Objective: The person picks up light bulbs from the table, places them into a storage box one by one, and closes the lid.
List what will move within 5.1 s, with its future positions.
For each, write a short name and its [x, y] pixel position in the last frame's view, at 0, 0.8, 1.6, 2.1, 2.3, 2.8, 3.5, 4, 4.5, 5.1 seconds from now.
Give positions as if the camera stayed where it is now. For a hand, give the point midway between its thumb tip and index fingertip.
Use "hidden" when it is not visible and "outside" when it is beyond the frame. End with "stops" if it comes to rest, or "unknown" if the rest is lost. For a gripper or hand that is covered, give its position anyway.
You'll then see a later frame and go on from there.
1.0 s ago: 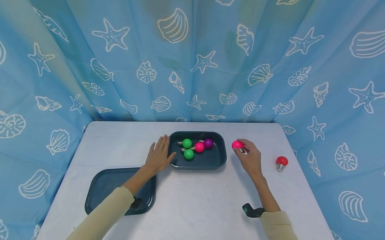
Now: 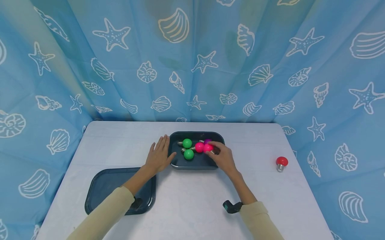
pink light bulb: [208, 149] [202, 153] [199, 154] [198, 154] [198, 155] [196, 162] stops
right hand: [210, 147] [204, 151] [202, 152] [202, 152] [203, 151] [218, 147] [269, 149] [287, 154] [285, 156] [278, 154]

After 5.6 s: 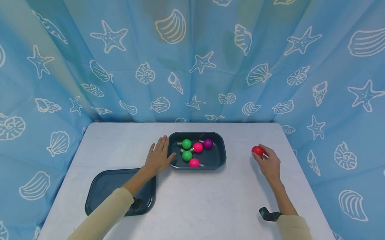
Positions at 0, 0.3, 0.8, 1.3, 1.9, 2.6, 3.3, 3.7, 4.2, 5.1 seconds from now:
red light bulb: [258, 151] [243, 150] [219, 147] [209, 152] [206, 153] stops
right hand: [257, 147] [243, 146] [220, 145] [209, 150] [208, 151] [207, 153] [207, 154] [207, 154] [205, 151] [181, 182]

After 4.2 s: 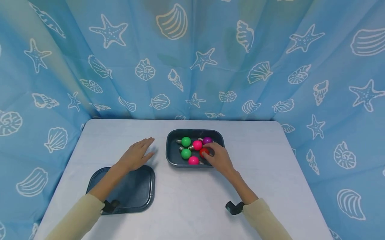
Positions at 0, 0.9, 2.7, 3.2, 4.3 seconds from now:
dark blue box lid: [120, 190] [120, 190] [121, 190] [120, 191] [145, 176]
left hand: [158, 145] [103, 176] [98, 187] [94, 187] [118, 175]
right hand: [205, 149] [180, 180] [159, 185] [158, 185] [182, 169]

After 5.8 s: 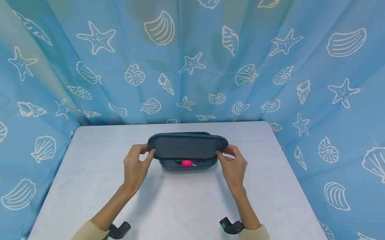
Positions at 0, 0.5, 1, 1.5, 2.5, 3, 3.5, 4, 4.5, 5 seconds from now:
left hand: [157, 147] [160, 146] [159, 146] [164, 147] [167, 151] [169, 152] [169, 154] stops
right hand: [222, 147] [220, 146] [222, 147] [223, 146] [221, 151] [218, 154] [216, 155] stops

